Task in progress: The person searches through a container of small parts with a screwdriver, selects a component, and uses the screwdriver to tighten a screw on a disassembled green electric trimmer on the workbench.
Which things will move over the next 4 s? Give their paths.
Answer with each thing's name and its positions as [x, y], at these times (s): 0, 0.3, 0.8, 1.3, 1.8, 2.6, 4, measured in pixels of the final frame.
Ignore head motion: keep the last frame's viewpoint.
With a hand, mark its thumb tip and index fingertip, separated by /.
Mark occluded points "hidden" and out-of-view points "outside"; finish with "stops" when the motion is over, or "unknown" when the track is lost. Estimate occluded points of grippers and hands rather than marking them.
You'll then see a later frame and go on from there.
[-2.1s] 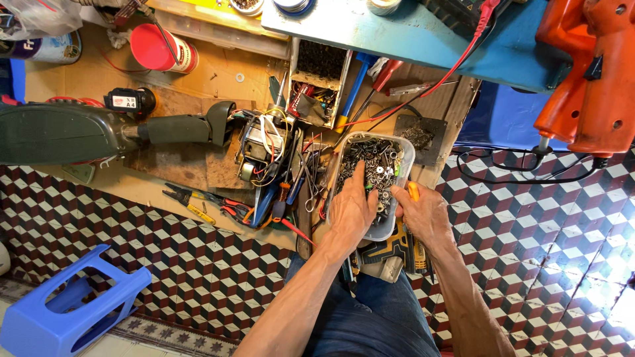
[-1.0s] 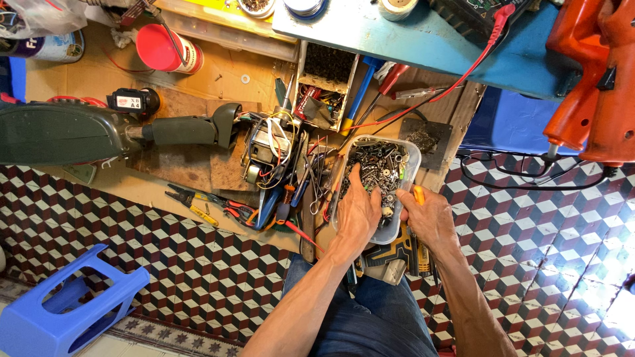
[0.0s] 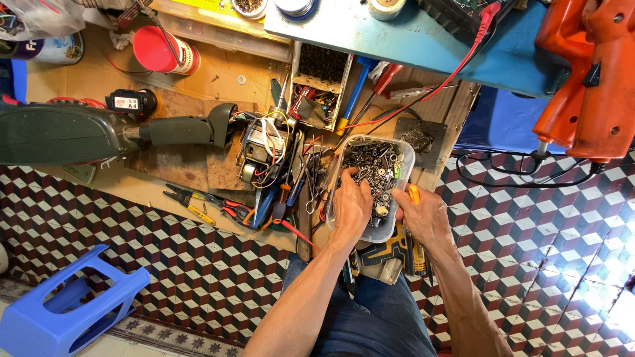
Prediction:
left hand: [363, 179]/[353, 169] [363, 177]/[355, 169] [362, 176]/[360, 176] [368, 186]/[374, 186] [369, 186]/[370, 182] [368, 181]/[345, 146] [364, 173]/[355, 165]
right hand: [396, 191]/[396, 204] [396, 192]/[397, 203] [396, 191]/[395, 195] [392, 194]/[394, 177] [382, 187]/[380, 179] [390, 198]/[388, 190] [388, 197]/[385, 191]

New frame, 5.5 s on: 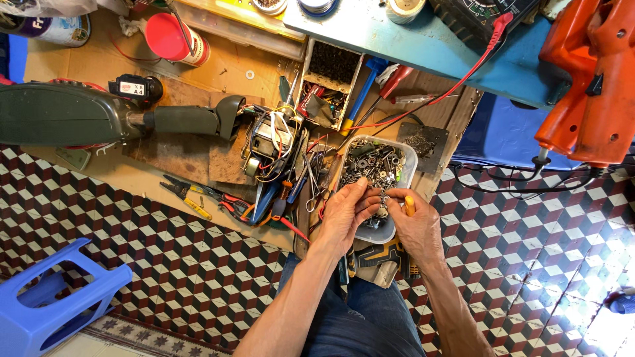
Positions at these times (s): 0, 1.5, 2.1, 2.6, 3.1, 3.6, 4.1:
left hand: [360, 180]/[366, 188] [367, 192]/[363, 163] [383, 189]/[381, 153] [371, 206]/[373, 193] [374, 187]/[379, 166] [375, 205]/[377, 191] [380, 187]/[372, 164]

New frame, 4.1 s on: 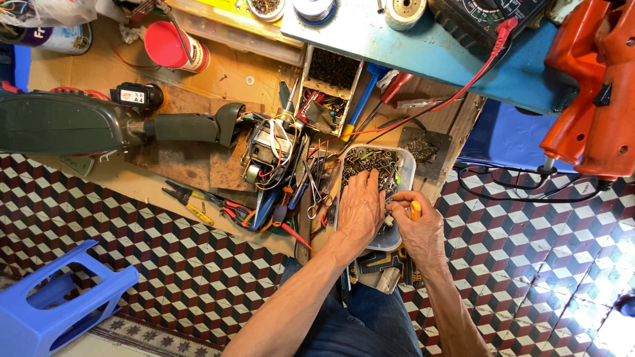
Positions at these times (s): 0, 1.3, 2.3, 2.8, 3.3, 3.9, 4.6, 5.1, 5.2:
orange-handled screwdriver: [416, 210] [403, 232] [404, 234] [404, 232] [428, 227] [406, 218] [414, 207] stops
left hand: [382, 192]/[374, 168] [372, 171]/[369, 155] [373, 169]/[365, 166] [380, 193]/[371, 192] [363, 201]/[372, 203] [359, 200]/[369, 200] [346, 197]/[331, 178] [341, 175]/[345, 158] [341, 177]/[344, 155]
right hand: [394, 205]/[394, 198] [400, 237]/[401, 229] [400, 235]/[398, 223] [400, 235]/[397, 222] [404, 221]/[400, 211] [379, 210]/[377, 202] [387, 201]/[387, 197] stops

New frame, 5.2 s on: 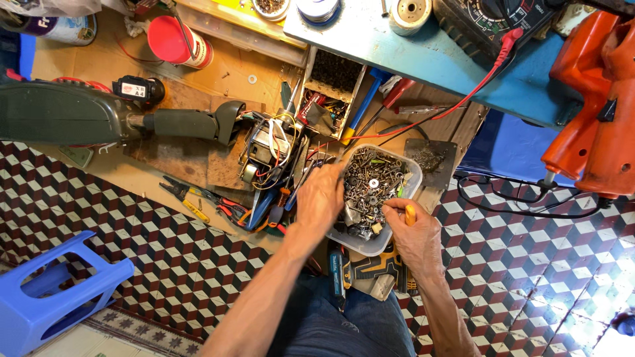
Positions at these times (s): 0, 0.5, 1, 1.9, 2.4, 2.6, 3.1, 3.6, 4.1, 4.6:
left hand: [339, 179]/[342, 158] [365, 192]/[364, 151] [367, 200]/[369, 186] [372, 184]/[366, 164] [370, 165]/[365, 154] [370, 163]/[366, 155] [373, 170]/[369, 169] [367, 189]/[369, 181] [361, 188]/[370, 182] [372, 196]/[371, 193]

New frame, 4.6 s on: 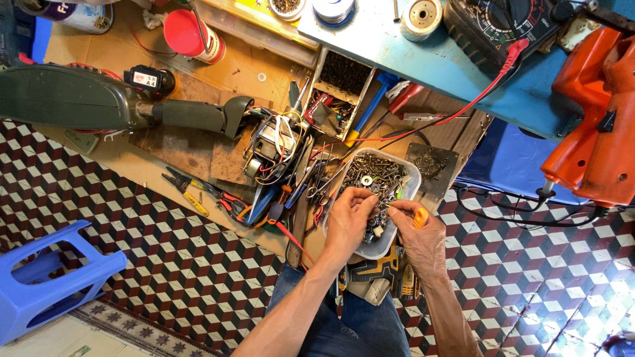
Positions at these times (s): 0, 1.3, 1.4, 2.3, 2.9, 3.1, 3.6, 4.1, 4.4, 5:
left hand: [373, 198]/[372, 195] [373, 176]/[366, 164] [373, 174]/[368, 164] [373, 167]/[365, 163] [375, 170]/[367, 158] [376, 170]/[369, 162] [374, 173]/[368, 166] [365, 191]/[359, 184] [367, 175]/[365, 177] [362, 171]/[363, 167]

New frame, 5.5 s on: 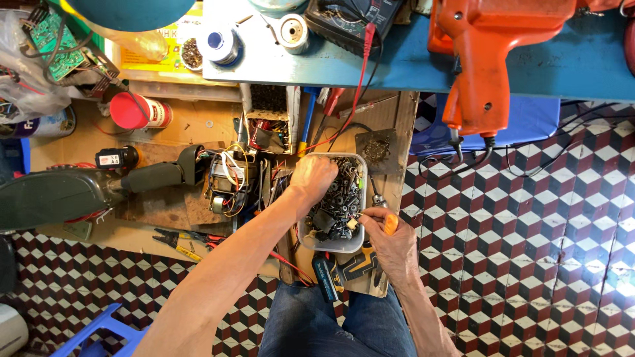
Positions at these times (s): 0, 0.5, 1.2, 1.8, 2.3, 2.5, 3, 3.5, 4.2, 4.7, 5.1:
orange-handled screwdriver: [390, 224] [383, 225] [384, 227] [398, 230] [397, 225] [391, 227] [387, 227] [372, 211] [366, 204] [264, 147] hidden
small metal screw: [358, 213] [353, 218] [354, 220] [358, 219] [362, 219] [356, 220] [351, 222] [339, 215] hidden hidden hidden
left hand: [321, 173]/[323, 174] [322, 168]/[323, 170] [322, 168]/[324, 169] [338, 172]/[334, 173] [328, 193]/[321, 186] [327, 198]/[323, 191] [335, 209]/[338, 208] [333, 228]/[331, 219] [303, 207]/[309, 204] [198, 160]/[210, 148] [169, 132]/[187, 132]
right hand: [362, 220]/[361, 215] [357, 221]/[355, 217] [359, 225]/[358, 222] [368, 226]/[368, 222] [366, 224]/[366, 220] [360, 226]/[359, 222] [358, 225]/[357, 218] [347, 215]/[348, 210] [335, 205]/[336, 198] [236, 145]/[237, 137] [247, 40]/[254, 41]

